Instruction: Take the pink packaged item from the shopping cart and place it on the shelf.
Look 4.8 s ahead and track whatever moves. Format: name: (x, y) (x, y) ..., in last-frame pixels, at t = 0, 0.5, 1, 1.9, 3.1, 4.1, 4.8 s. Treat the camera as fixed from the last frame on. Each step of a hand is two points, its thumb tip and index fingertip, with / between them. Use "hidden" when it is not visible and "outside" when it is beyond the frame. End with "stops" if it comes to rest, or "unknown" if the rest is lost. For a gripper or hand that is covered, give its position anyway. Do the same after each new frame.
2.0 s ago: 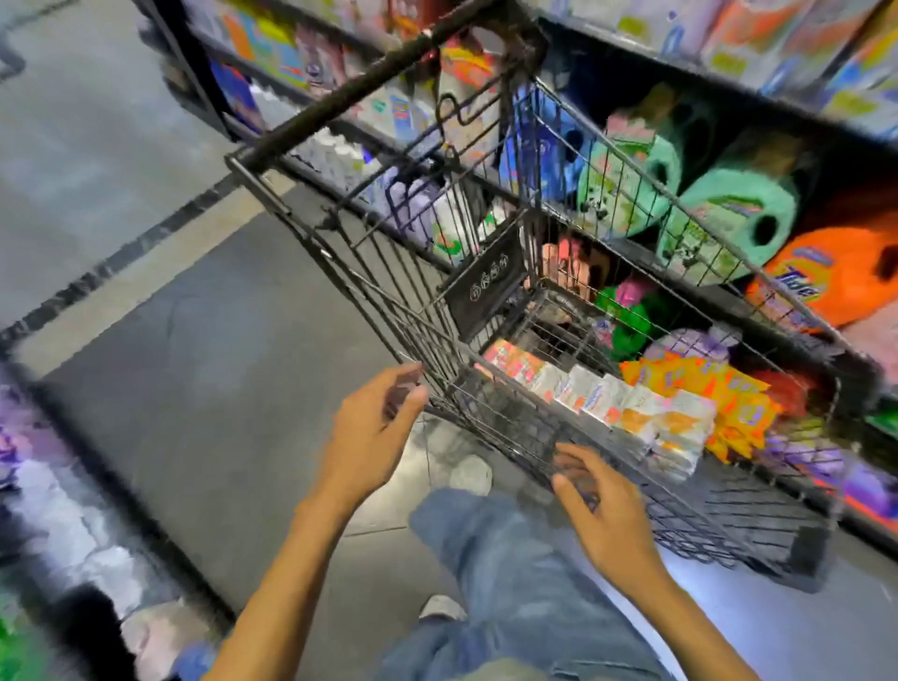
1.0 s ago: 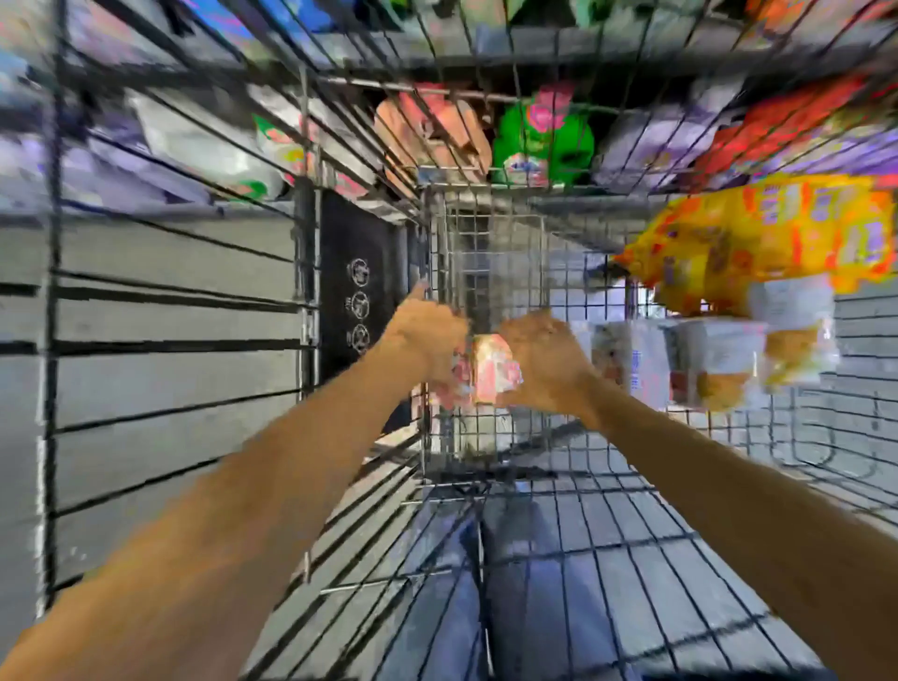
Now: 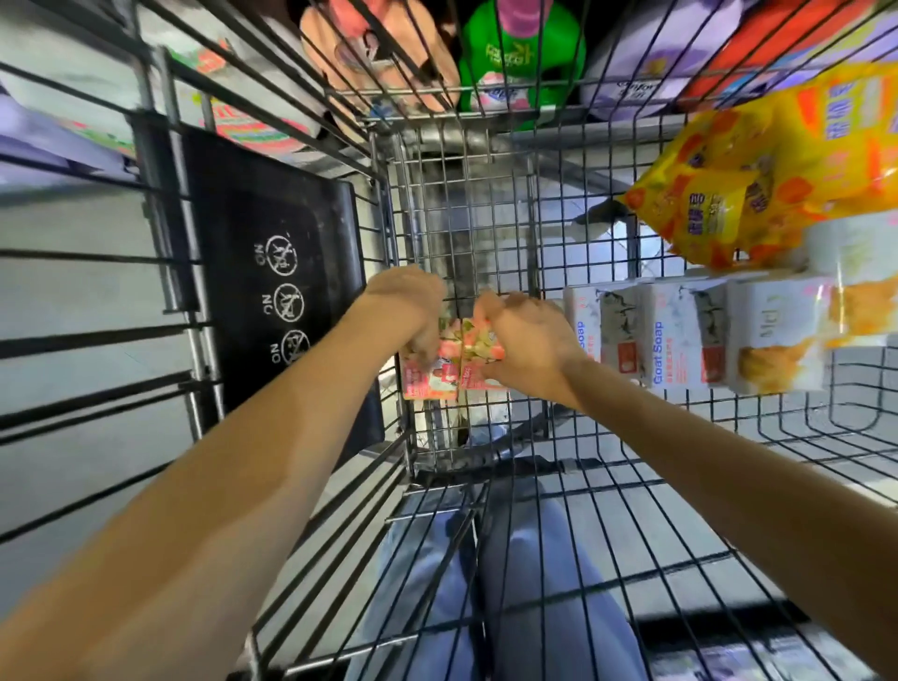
pink soap box: (429, 365) (442, 324) outside outside outside hidden hidden
pink soap box: (484, 354) (560, 336) outside outside outside hidden hidden
left hand: (434, 364)/(421, 323) (445, 341)/(422, 299) outside/(619, 662) outside outside unknown
right hand: (471, 358)/(478, 310) (559, 332)/(569, 312) outside unknown

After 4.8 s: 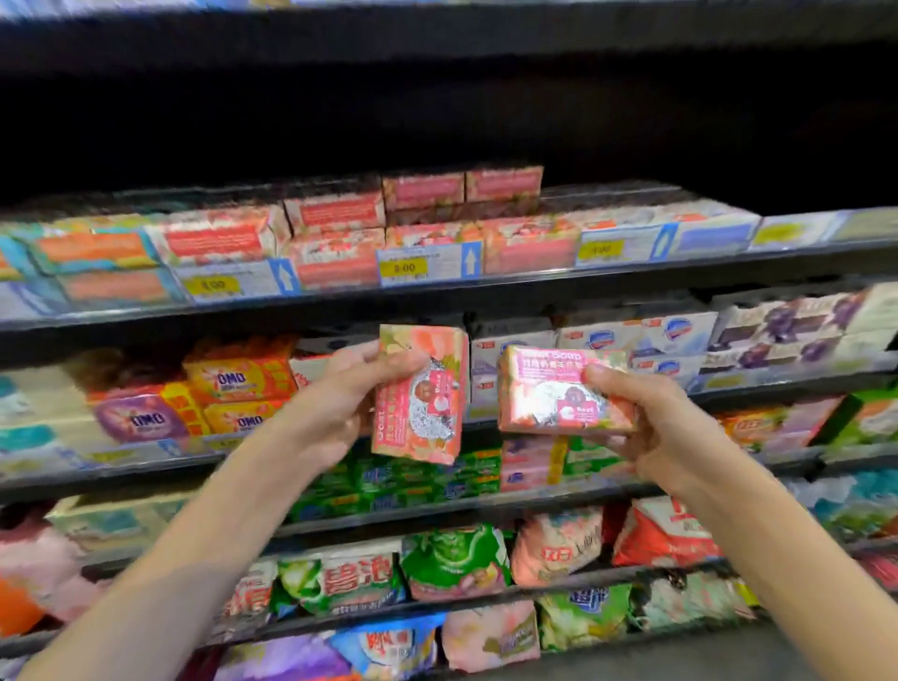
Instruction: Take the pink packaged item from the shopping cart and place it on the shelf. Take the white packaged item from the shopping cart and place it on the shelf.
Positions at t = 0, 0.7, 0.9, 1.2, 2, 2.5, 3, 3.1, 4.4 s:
pink soap box: (420, 393) (441, 188) (446, 199) (444, 200) (438, 205) (430, 201) (428, 202) (429, 202) hidden
pink soap box: (565, 390) (554, 188) (547, 189) (538, 190) (527, 197) (518, 198) (518, 196) (518, 197) hidden
left hand: (435, 373)/(435, 363) (478, 174)/(468, 167) (486, 184)/(482, 165) (482, 177)/(471, 164) (432, 206)/(421, 182) (418, 210)/(428, 181) (422, 209)/(437, 167) (423, 210)/(441, 172) outside
right hand: (583, 380)/(570, 384) (553, 161)/(570, 167) (542, 177)/(553, 161) (543, 218)/(541, 162) (528, 210)/(527, 167) (513, 211)/(517, 162) (513, 209)/(517, 163) (512, 208)/(519, 159) outside

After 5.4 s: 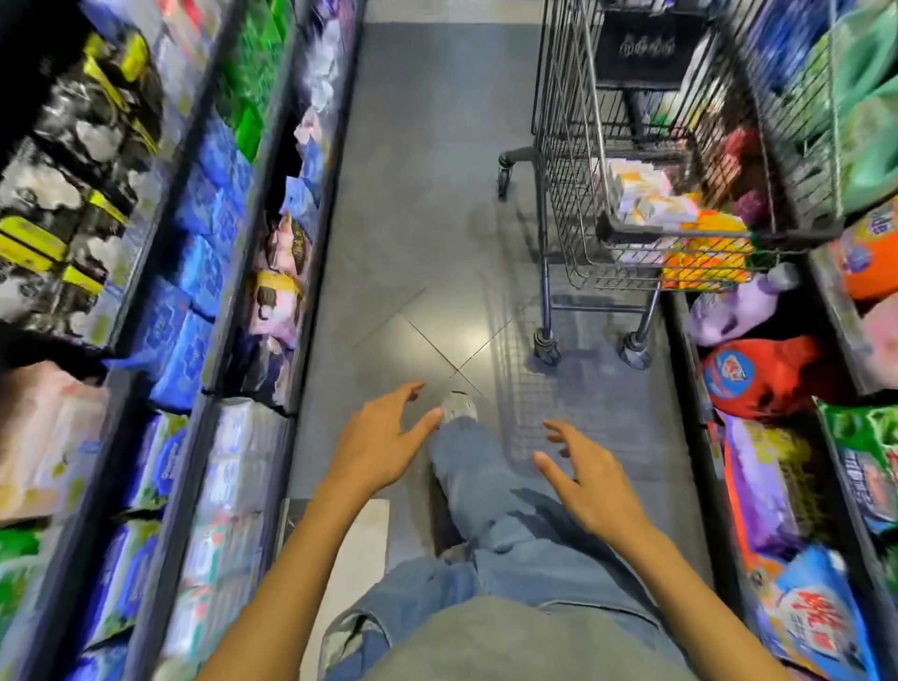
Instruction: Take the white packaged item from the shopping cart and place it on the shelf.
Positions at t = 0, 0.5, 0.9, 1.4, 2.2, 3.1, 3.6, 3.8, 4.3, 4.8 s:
white Goat Soap box: hidden hidden hidden (611, 165) (611, 165) (617, 156) (638, 106) (642, 98) (649, 67) (662, 27)
white Goat Soap box: hidden hidden hidden (625, 171) (625, 171) (642, 165) (671, 127) (675, 116) (673, 96) (633, 51)
left hand: (438, 407)/(423, 377) (359, 239)/(345, 243) (371, 94)/(367, 101) outside (637, 110)/(627, 119) (615, 159)/(612, 162) (633, 115)/(638, 106) (638, 105)/(638, 99) (646, 66)/(644, 80) (655, 26)/(662, 45)
right hand: (534, 451)/(542, 417) (448, 213)/(455, 203) (441, 100)/(455, 102) (543, 55)/(562, 66) (650, 116)/(675, 130) (639, 158)/(651, 179) (669, 133)/(679, 139) (675, 124)/(681, 130) (677, 102)/(678, 110) (635, 66)/(638, 62)

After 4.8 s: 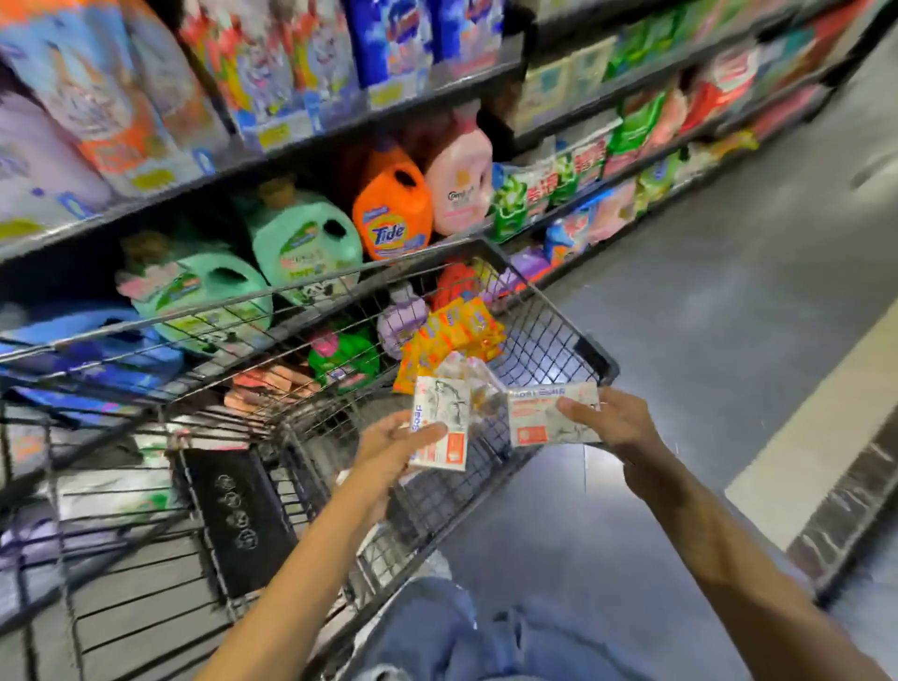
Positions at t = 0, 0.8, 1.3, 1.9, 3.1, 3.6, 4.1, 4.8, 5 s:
white Goat Soap box: (441, 423) (766, 537) (839, 368) outside (839, 23) outside outside outside outside
white Goat Soap box: (554, 414) outside outside outside (885, 31) outside outside outside outside
left hand: (443, 432)/(437, 419) (769, 550)/(768, 538) (853, 371)/(830, 375) outside (856, 14)/(827, 30) outside outside outside outside
right hand: (556, 406)/(558, 403) outside outside outside (894, 18)/(883, 26) outside outside outside outside

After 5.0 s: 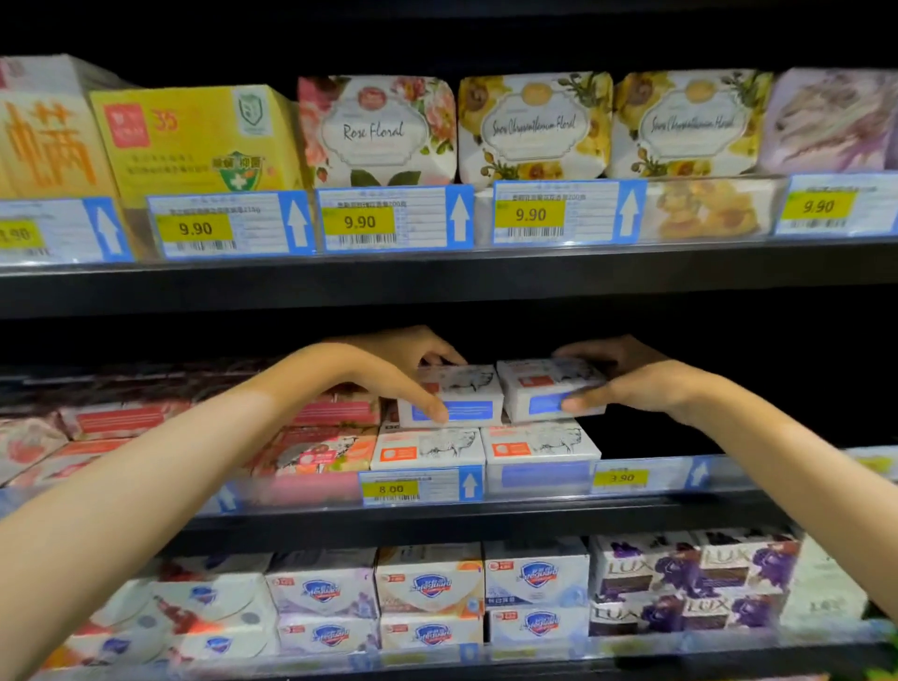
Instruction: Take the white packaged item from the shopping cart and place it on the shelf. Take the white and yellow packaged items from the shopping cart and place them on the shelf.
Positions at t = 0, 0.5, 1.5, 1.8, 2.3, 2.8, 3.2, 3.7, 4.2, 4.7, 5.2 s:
white Goat Soap box: (450, 395) (432, 369) (431, 372) (431, 372) hidden hidden hidden hidden hidden hidden hidden
white Goat Soap box: (551, 388) (513, 365) (512, 371) (512, 371) hidden hidden hidden hidden hidden hidden hidden
left hand: (452, 412)/(463, 359) (432, 382)/(441, 343) (461, 444)/(437, 383) outside/(405, 593) outside unknown
right hand: (558, 405)/(546, 355) (510, 374)/(517, 334) (474, 414)/(484, 351) outside/(448, 615) outside outside unknown

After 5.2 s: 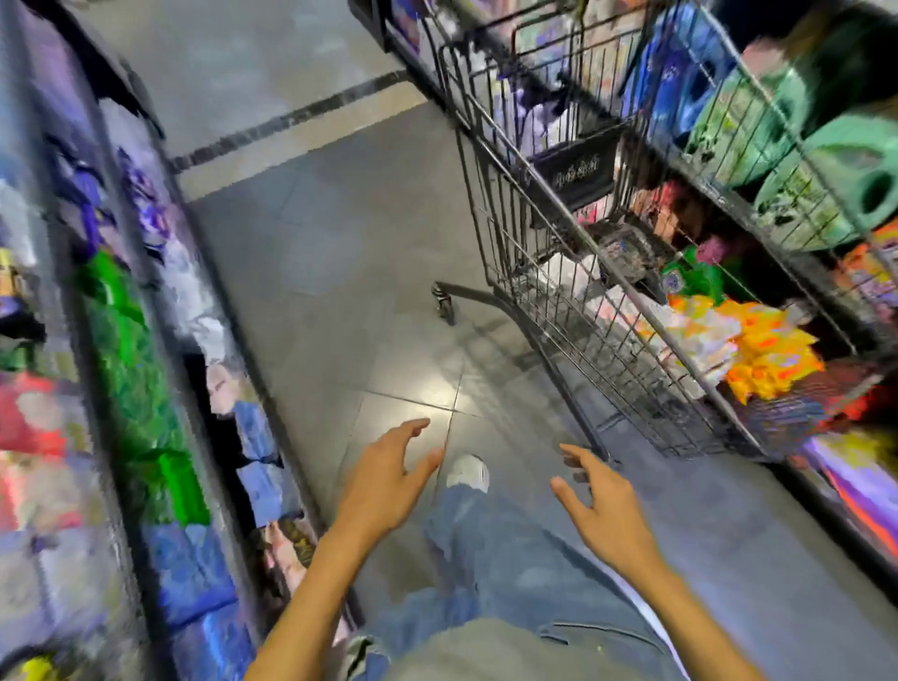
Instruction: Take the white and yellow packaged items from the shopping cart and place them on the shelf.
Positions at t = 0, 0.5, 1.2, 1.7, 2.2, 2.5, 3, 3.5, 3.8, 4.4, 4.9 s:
white soap box: (553, 272) (553, 272) (553, 272) (553, 278) (554, 274) (558, 265) (628, 220) (707, 288) (675, 441) (794, 605) outside
white and yellow soap pack: (578, 274) (578, 274) (578, 274) (582, 275) (580, 283) (601, 269) (685, 241) (709, 354) (607, 549) outside outside
left hand: (444, 443)/(430, 419) (550, 212)/(550, 203) (589, 219)/(576, 222) (558, 293)/(541, 286) (561, 284)/(550, 275) (556, 274)/(550, 268) (609, 212)/(622, 214) (685, 277)/(710, 291) (652, 437)/(667, 452) (802, 627)/(774, 612) outside
right hand: (552, 478)/(558, 446) (614, 242)/(624, 231) (616, 231)/(625, 239) (579, 254)/(601, 268) (580, 260)/(593, 273) (604, 250)/(617, 254) (694, 235)/(724, 231) (730, 328)/(740, 365) (619, 553)/(639, 570) outside outside

